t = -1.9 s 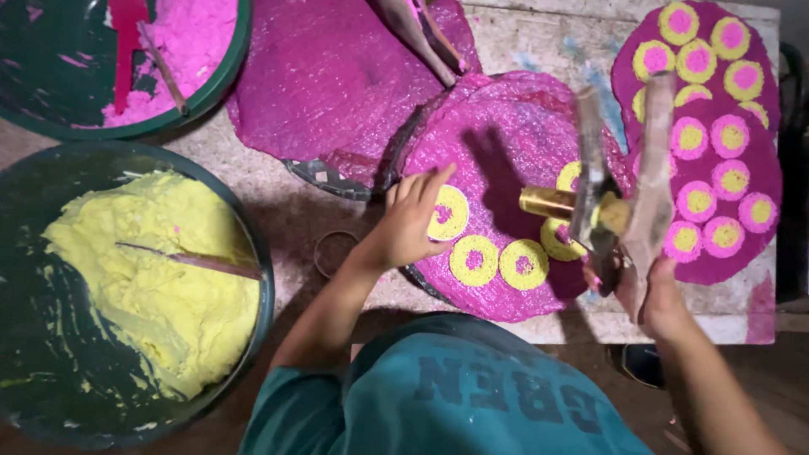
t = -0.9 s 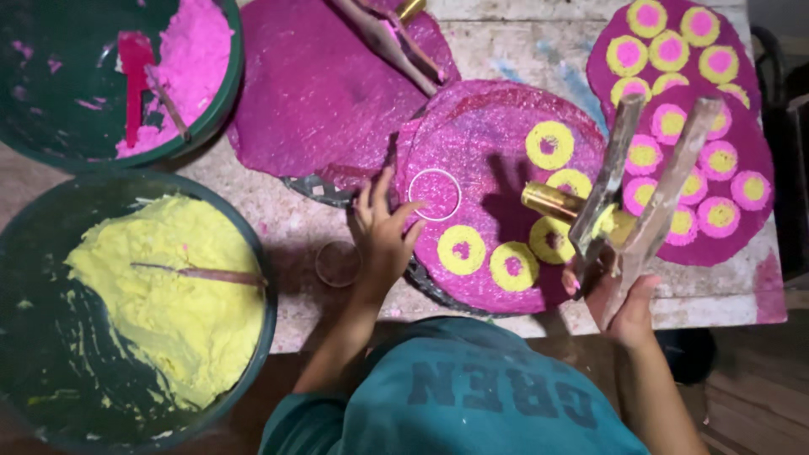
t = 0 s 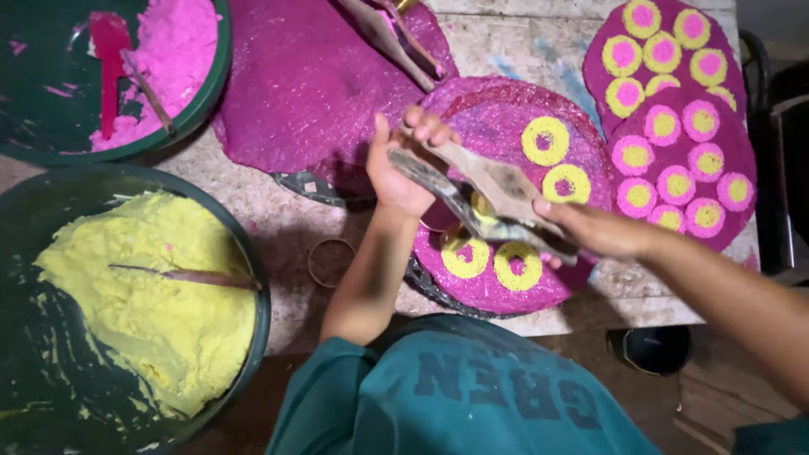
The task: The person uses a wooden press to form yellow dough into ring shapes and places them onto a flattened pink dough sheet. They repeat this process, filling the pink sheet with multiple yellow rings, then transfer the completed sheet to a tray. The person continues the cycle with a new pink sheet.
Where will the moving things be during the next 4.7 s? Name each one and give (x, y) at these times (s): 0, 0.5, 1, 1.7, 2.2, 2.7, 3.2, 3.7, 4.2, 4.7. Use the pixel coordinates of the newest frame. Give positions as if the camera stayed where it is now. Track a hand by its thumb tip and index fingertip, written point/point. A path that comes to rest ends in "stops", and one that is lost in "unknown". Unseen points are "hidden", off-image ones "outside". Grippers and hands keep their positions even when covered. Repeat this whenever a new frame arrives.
wooden press with yellow dough: (487, 200) (462, 183) (443, 172) (561, 151) (627, 210) (663, 249) (587, 442) outside (198, 434) outside
white plastic ring: (440, 212) (440, 212) (440, 212) (440, 212) (452, 220) (512, 234) (491, 224) stops
flat wooden dough spatula: (196, 276) (196, 276) (196, 276) (196, 276) (196, 276) (196, 276) (196, 276) (196, 276) (196, 276) (186, 259)
left hand: (369, 116)/(408, 129) (357, 124)/(380, 139) (340, 102)/(362, 126) (445, 210)/(426, 147) (448, 247)/(443, 181) (510, 266)/(526, 187) outside/(597, 432) outside (203, 449)/(242, 408) outside
right hand: (538, 205)/(533, 250) (504, 192)/(516, 219) (482, 187)/(487, 202) (606, 191)/(584, 220) (658, 266)/(602, 245) (682, 317)/(618, 292) outside/(659, 386) outside (223, 340)/(154, 376) (174, 292)/(166, 284)

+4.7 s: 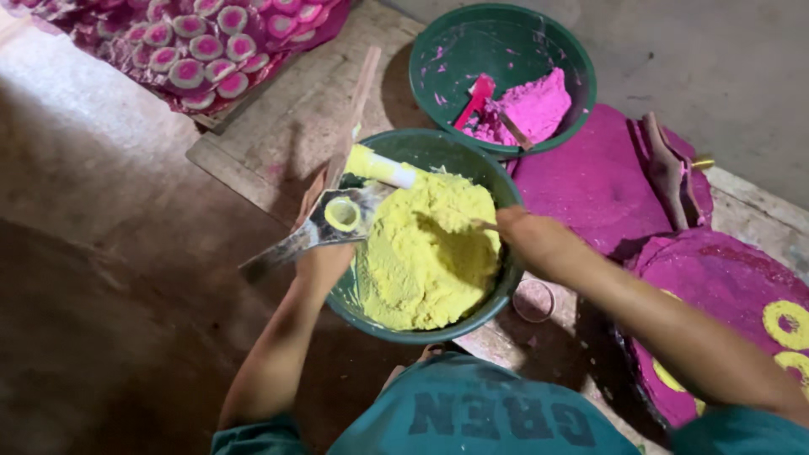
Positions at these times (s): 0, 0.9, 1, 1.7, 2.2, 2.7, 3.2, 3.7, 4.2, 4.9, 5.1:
wooden press with yellow dough: (346, 202) (428, 233) (447, 240) (415, 201) (387, 184) (496, 244) (496, 338) (570, 358) outside outside outside
round tray with pink mesh sheets: (727, 329) (727, 329) (727, 329) (727, 329) (727, 329) (727, 329) (727, 329) (727, 329) (715, 342) (709, 331) (705, 325)
flat wooden dough spatula: (480, 225) (508, 267) (500, 260) (451, 237) (432, 237) (437, 240) stops
left hand: (364, 212)/(343, 177) (443, 260)/(449, 219) (450, 263)/(451, 213) (434, 222)/(404, 176) (408, 194)/(345, 150) (461, 299)/(485, 279) (500, 345)/(491, 314) (569, 384)/(582, 358) (632, 365)/(607, 310) (652, 282)/(654, 275) (692, 337)/(714, 326)
right hand: (502, 232)/(499, 225) (593, 304)/(563, 267) (580, 293)/(554, 265) (483, 275)/(471, 239) (464, 268)/(456, 240) (570, 229)/(541, 161) (546, 399)/(553, 406) (630, 430)/(672, 325) outside outside outside

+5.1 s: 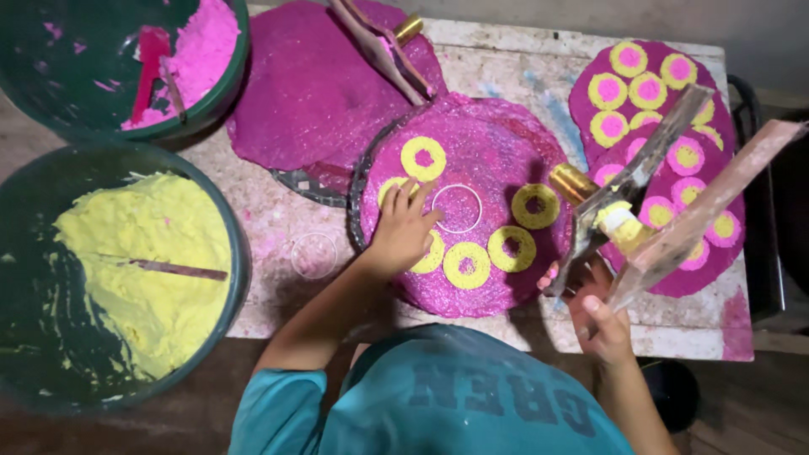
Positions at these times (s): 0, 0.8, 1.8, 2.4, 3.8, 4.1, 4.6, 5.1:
wooden press with yellow dough: (622, 227) (476, 192) (431, 164) (540, 170) (632, 245) (532, 210) (491, 169) (493, 155)
white plastic ring: (456, 209) (456, 209) (456, 209) (456, 209) (485, 196) (483, 186) (476, 159) (476, 159)
left hand: (426, 236)/(440, 215) (380, 133)/(390, 122) (349, 104)/(357, 105) (432, 140)/(438, 122) (487, 237)/(489, 215) (453, 121)/(508, 118) (398, 100)/(421, 119) (413, 85)/(428, 108)
right hand: (591, 307)/(584, 271) (538, 205)/(526, 241) (466, 178)/(474, 200) (590, 189)/(570, 225) (667, 303)/(602, 276) (579, 237)/(553, 259) (527, 180)/(531, 218) (528, 170)/(536, 177)

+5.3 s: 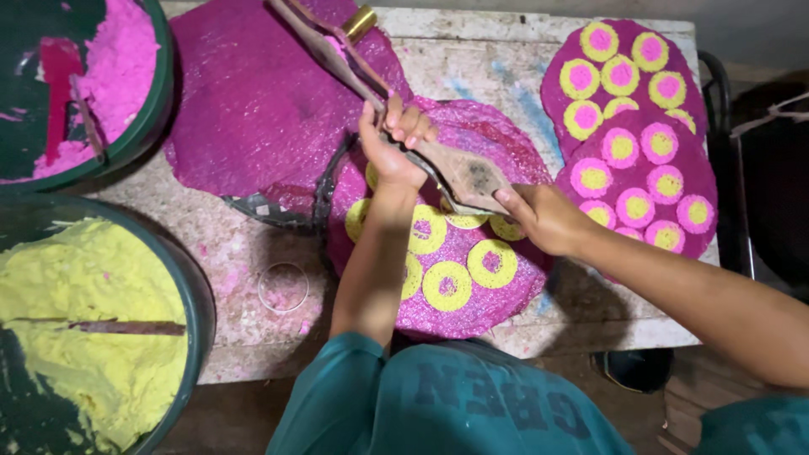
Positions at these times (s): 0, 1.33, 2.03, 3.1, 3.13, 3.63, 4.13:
wooden press with yellow dough: (465, 177) (570, 248) outside outside outside outside outside
flat wooden dough spatula: (116, 326) (116, 326) (116, 326) (25, 326) (38, 314) (95, 337) (151, 359)
left hand: (368, 104)/(389, 129) (486, 260)/(507, 181) outside/(445, 452) outside outside outside outside
right hand: (499, 192)/(505, 208) (575, 307)/(561, 305) outside (15, 369)/(10, 341) (23, 363)/(24, 333) outside/(18, 385) (123, 398)/(96, 407)

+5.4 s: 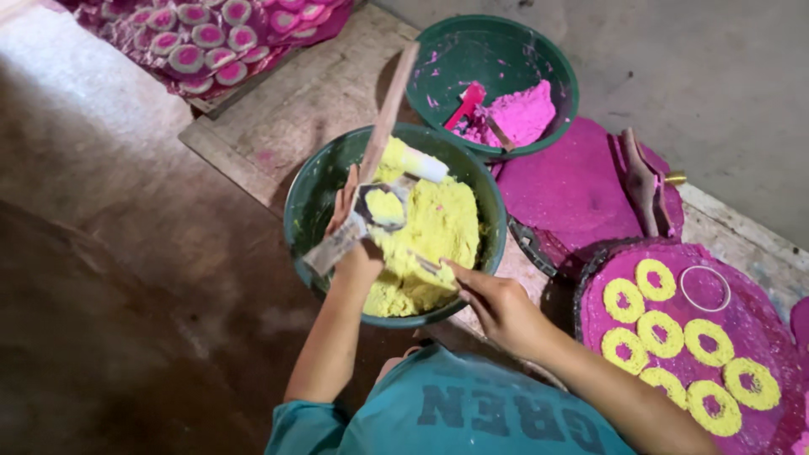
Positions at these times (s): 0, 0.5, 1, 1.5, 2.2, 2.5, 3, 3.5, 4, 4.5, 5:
wooden press with yellow dough: (379, 192) (359, 171) (503, 254) (504, 365) (767, 419) outside outside outside (735, 373) (722, 320) (727, 309)
white plastic ring: (705, 288) (705, 288) (705, 288) (705, 288) (705, 288) (705, 288) (705, 288) (656, 337) (693, 329) stops
round tray with pink mesh sheets: (695, 344) (695, 344) (695, 344) (695, 344) (670, 347) (670, 355) (740, 361) (740, 338) stops
flat wooden dough spatula: (427, 265) (431, 260) (423, 242) stops
left hand: (399, 213)/(382, 184) (385, 195)/(364, 167) (467, 307)/(493, 285) (518, 376)/(524, 350) (639, 244)/(623, 227) (590, 272)/(596, 262) (630, 353)/(627, 297) (653, 360)/(682, 304) (702, 251)/(777, 268) (665, 226)/(679, 241) (675, 224)/(683, 238)
right hand: (460, 291)/(446, 259) (460, 278)/(450, 260) (560, 214)/(563, 148) (551, 389)/(560, 367) outside outside outside outside (770, 438)/(704, 448) (769, 359)/(745, 391) (770, 349)/(755, 366)

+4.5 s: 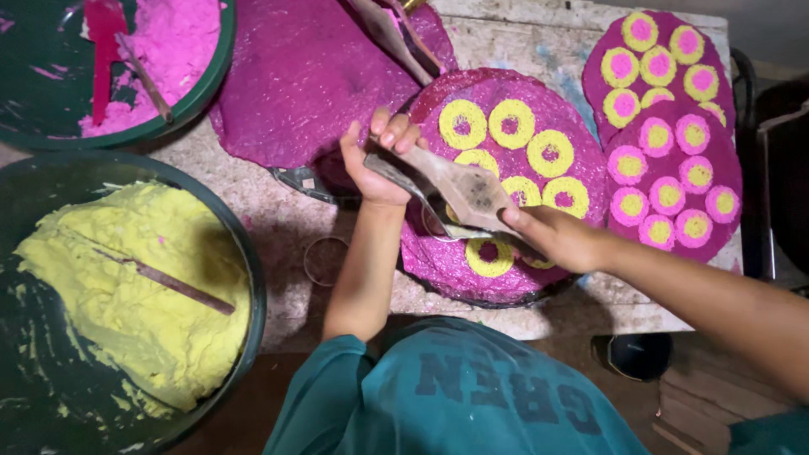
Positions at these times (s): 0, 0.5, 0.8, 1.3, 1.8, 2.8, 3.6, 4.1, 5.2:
wooden press with yellow dough: (458, 196) (458, 180) (446, 187) (563, 182) (573, 180) (299, 122) stops
wooden press with pink dough: (398, 34) (398, 34) (398, 34) (398, 34) (398, 34) (370, 6) (439, 190) (467, 202) (504, 162)
white plastic ring: (442, 217) (442, 217) (442, 217) (442, 217) (402, 212) (311, 260) (323, 274) (331, 283) (331, 283)
left hand: (353, 127)/(375, 138) (366, 114)/(382, 125) (349, 117)/(368, 131) (442, 203)/(435, 154) (424, 248)/(382, 191) (338, 270)/(288, 232) (348, 124)/(372, 106) (403, 129)/(409, 154) (447, 89)/(447, 113)
right hand: (507, 213)/(513, 235) (504, 203)/(510, 211) (489, 212)/(489, 225) (619, 217)/(592, 243) (613, 230)/(557, 235) (374, 59)/(402, 29) (497, 197)/(483, 232) (508, 222)/(511, 235) (543, 182)/(540, 196)

